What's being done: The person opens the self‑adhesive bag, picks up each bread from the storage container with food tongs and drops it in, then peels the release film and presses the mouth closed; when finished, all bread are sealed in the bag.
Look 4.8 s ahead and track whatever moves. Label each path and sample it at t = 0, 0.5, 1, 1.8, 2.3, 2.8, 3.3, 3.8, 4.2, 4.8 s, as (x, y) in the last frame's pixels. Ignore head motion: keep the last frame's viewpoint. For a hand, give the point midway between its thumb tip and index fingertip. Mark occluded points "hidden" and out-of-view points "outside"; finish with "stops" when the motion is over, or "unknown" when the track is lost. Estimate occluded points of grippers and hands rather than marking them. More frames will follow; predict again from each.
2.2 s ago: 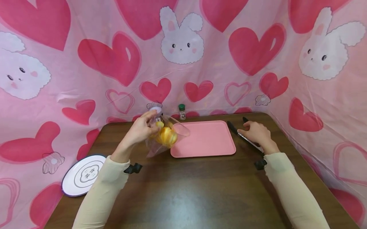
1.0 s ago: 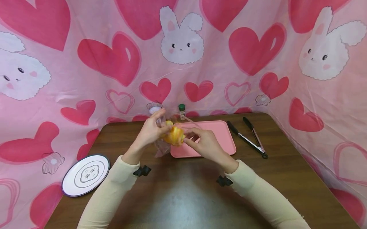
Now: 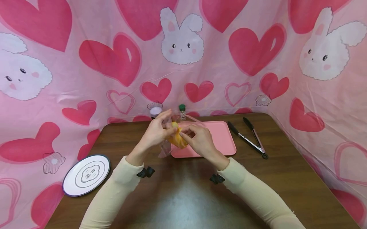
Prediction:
clear plastic bag with bread: (177, 137) (178, 137) (180, 138) (192, 143) (193, 140) (195, 140) (196, 139) (194, 135) (189, 132) (186, 131)
left hand: (175, 121) (176, 121) (171, 116) (168, 119) (173, 126) (171, 133) (174, 132) (169, 126) (164, 118) (164, 113)
right hand: (180, 134) (181, 135) (188, 130) (197, 121) (200, 117) (204, 114) (206, 113) (210, 111) (216, 110) (215, 111)

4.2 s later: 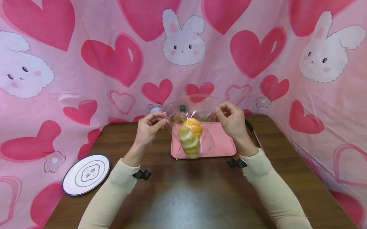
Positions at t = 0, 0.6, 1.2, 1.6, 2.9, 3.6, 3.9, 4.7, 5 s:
clear plastic bag with bread: (191, 132) (188, 131) (184, 134) (183, 138) (178, 146) (181, 148) (183, 149) stops
left hand: (166, 118) (166, 113) (167, 110) (172, 110) (177, 115) (181, 119) (182, 121) (184, 123) (184, 122)
right hand: (217, 110) (217, 112) (215, 116) (213, 119) (182, 123) (182, 119) (182, 120) (184, 120) (186, 120)

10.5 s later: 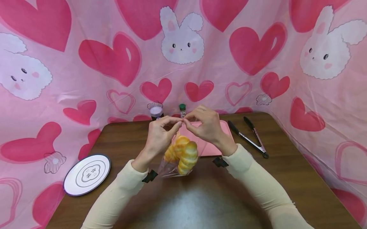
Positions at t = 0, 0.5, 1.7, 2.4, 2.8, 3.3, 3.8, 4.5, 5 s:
clear plastic bag with bread: (181, 150) (181, 150) (173, 143) (169, 141) (169, 140) (167, 139) (169, 137) (150, 143) (157, 143)
thin clear release film strip: hidden (184, 121) (206, 109) (221, 103) (225, 104) (229, 104) (229, 104) (241, 106) (249, 121)
left hand: (182, 123) (180, 122) (165, 117) (155, 114) (152, 114) (149, 113) (147, 111) stops
right hand: (184, 121) (189, 117) (222, 98) (243, 94) (249, 94) (257, 94) (259, 94) (265, 93) (266, 104)

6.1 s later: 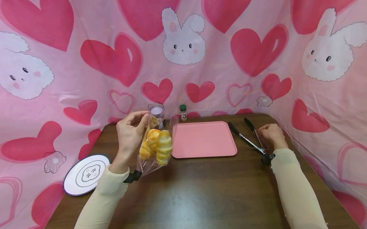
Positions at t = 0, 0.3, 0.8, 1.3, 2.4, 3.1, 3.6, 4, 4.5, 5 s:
clear plastic bag with bread: (157, 142) (158, 143) (158, 142) (164, 144) (172, 145) (196, 135) (196, 134) (185, 136) (181, 136) (181, 140)
left hand: (147, 114) (148, 115) (149, 115) (154, 116) (157, 119) (163, 123) (167, 126) (160, 122) stops
right hand: (262, 131) (262, 130) (251, 123) (220, 124) (192, 123) (202, 109) (204, 108) (205, 111) (203, 115) (202, 117)

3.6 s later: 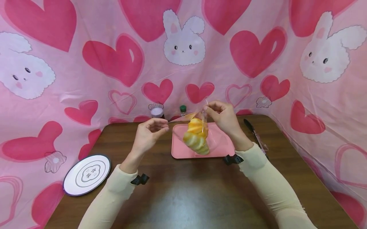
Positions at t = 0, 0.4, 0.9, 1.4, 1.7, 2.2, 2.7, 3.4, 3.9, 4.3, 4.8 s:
clear plastic bag with bread: (196, 134) (186, 136) (182, 136) (181, 140) (181, 140) (182, 141) (183, 140) (183, 142) (182, 143) (182, 141) (189, 140)
left hand: (167, 126) (160, 121) (159, 119) (160, 119) (159, 120) (158, 121) (154, 122) (151, 128) (150, 131) (152, 129) (161, 132)
right hand: (204, 108) (205, 112) (203, 116) (202, 117) (201, 117) (204, 117) (208, 116) (211, 119) (211, 123) (208, 122) (206, 117)

